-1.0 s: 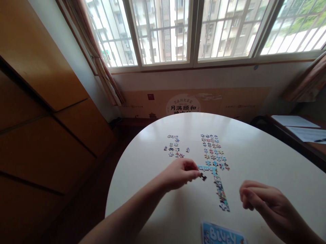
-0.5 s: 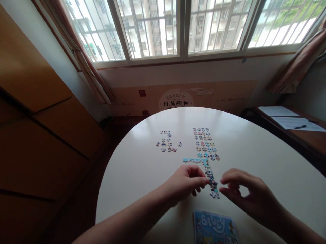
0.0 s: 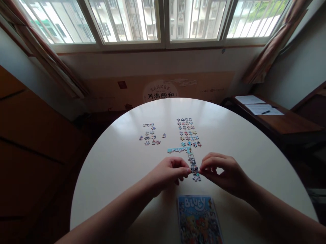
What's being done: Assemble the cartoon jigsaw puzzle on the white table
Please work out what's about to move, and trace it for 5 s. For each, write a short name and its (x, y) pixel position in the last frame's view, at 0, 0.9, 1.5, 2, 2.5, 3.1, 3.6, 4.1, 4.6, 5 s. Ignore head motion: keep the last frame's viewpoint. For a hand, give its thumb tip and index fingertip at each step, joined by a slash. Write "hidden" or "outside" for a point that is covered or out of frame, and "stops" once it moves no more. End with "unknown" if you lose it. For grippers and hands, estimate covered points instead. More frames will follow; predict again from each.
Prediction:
small dark patterned jigsaw piece: (196, 171) (162, 143) (136, 145) (137, 146) (141, 141) (140, 143) (139, 143) hidden hidden hidden
left hand: (195, 172)/(189, 174) (159, 147)/(158, 151) (133, 147)/(134, 149) (134, 144)/(134, 147) (136, 141)/(133, 143) (135, 144)/(135, 145) (134, 142)/(135, 145) (158, 146)/(159, 141) (158, 145)/(159, 144) (160, 145)/(159, 146)
right hand: (202, 173)/(202, 174) (205, 169)/(202, 170) (205, 171)/(201, 170) (205, 169)/(201, 169) (209, 159)/(206, 158) (207, 163)/(204, 162) (206, 172)/(201, 172) (206, 175)/(201, 176) (205, 172)/(201, 173) (205, 171)/(201, 171)

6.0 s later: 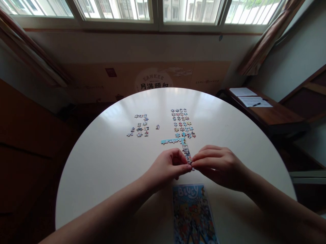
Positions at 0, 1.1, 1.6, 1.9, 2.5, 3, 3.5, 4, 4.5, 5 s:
small pink-purple jigsaw piece: (190, 163) (192, 173) (191, 174) (192, 173) (193, 174) (193, 174) (192, 174) stops
Bluey picture card: (194, 220) (194, 220) (194, 220) (194, 220) (194, 220) (194, 220) (194, 220) (194, 220) (194, 220) (199, 229)
left hand: (197, 168)/(185, 165) (180, 167)/(188, 166) (180, 167)/(191, 169) (180, 166)/(190, 170) (184, 170)/(192, 173) (178, 158)/(188, 161) (160, 143)/(161, 141) (160, 141)/(161, 140) (161, 141)/(161, 139) (179, 185)/(169, 181)
right hand: (197, 168)/(192, 169) (197, 177)/(194, 178) (196, 176)/(192, 177) (197, 176)/(192, 176) (202, 174)/(195, 176) (202, 172)/(196, 172) (199, 176)/(193, 174) (197, 174)/(191, 171) (199, 171)/(193, 168) (207, 189)/(210, 183)

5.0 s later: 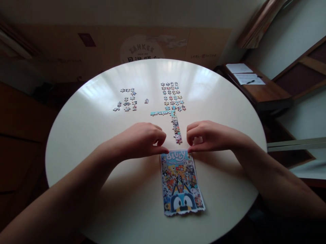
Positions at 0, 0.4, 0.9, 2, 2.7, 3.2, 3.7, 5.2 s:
small dark blue corner jigsaw piece: (119, 104) (119, 104) (119, 104) (119, 104) (119, 104) (119, 104) hidden (137, 102)
Bluey picture card: (181, 182) (181, 182) (178, 185) hidden hidden hidden (179, 188) (179, 188)
left hand: (165, 151)/(155, 148) (163, 152)/(155, 150) (160, 162)/(153, 158) (151, 133)/(144, 136) (149, 127)/(146, 131) (148, 126)/(145, 130) (112, 104)/(115, 104) (135, 98)/(132, 99)
right hand: (190, 153)/(194, 148) (189, 154)/(195, 149) (185, 158)/(193, 155) (181, 142)/(193, 145) unknown

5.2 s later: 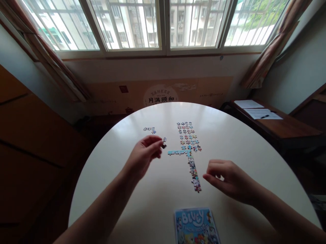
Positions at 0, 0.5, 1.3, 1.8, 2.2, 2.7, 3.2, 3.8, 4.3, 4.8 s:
small dark blue corner jigsaw piece: (164, 146) (196, 175) (202, 178) (204, 185) (207, 188) (201, 192) stops
left hand: (163, 143)/(159, 142) (197, 170)/(191, 169) (203, 182)/(203, 171) (206, 187)/(205, 173) (192, 177)/(197, 178) (191, 185)/(202, 189) (190, 185)/(201, 190) (188, 184)/(201, 189) (191, 186)/(202, 192) (192, 186)/(202, 191)
right hand: (204, 176)/(213, 183) (201, 184)/(201, 185) (210, 184)/(207, 185) (210, 190)/(209, 190) (214, 191)/(211, 193) (207, 196)/(203, 196) (206, 195)/(202, 195) (211, 190)/(204, 191) stops

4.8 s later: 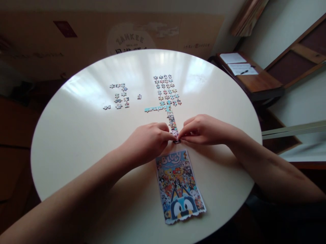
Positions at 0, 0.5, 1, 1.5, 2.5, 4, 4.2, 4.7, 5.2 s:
left hand: (167, 138)/(177, 141) (138, 112)/(140, 108) (141, 116)/(145, 112) (143, 115)/(145, 111) (84, 90)/(90, 82) (110, 86)/(113, 89) (119, 96)/(123, 98) (121, 100)/(123, 101) (121, 102)/(123, 103)
right hand: (184, 139)/(178, 142) (184, 125)/(177, 125) (179, 127)/(170, 121) (179, 130)/(172, 126) (180, 114)/(174, 112) (188, 96)/(184, 97) (190, 94)/(185, 96) stops

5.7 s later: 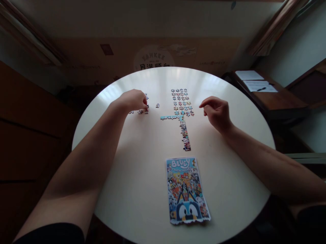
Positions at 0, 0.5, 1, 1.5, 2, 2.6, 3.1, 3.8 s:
small multicolored jigsaw piece: (147, 106) (148, 107) (169, 100) (175, 123) (175, 128) (143, 124) (140, 124) (140, 124)
left hand: (146, 110)/(145, 107) (147, 109)/(145, 106) (167, 101)/(165, 104) (174, 123)/(173, 129) (175, 127)/(174, 131) (143, 124)/(141, 128) (132, 100)/(131, 102) (138, 97)/(138, 95)
right hand: (206, 108)/(201, 109) (203, 110)/(198, 111) (199, 114)/(192, 116) (183, 126)/(179, 124) (181, 130)/(177, 129) (185, 125)/(180, 126) (201, 104)/(197, 103) (200, 102)/(195, 101)

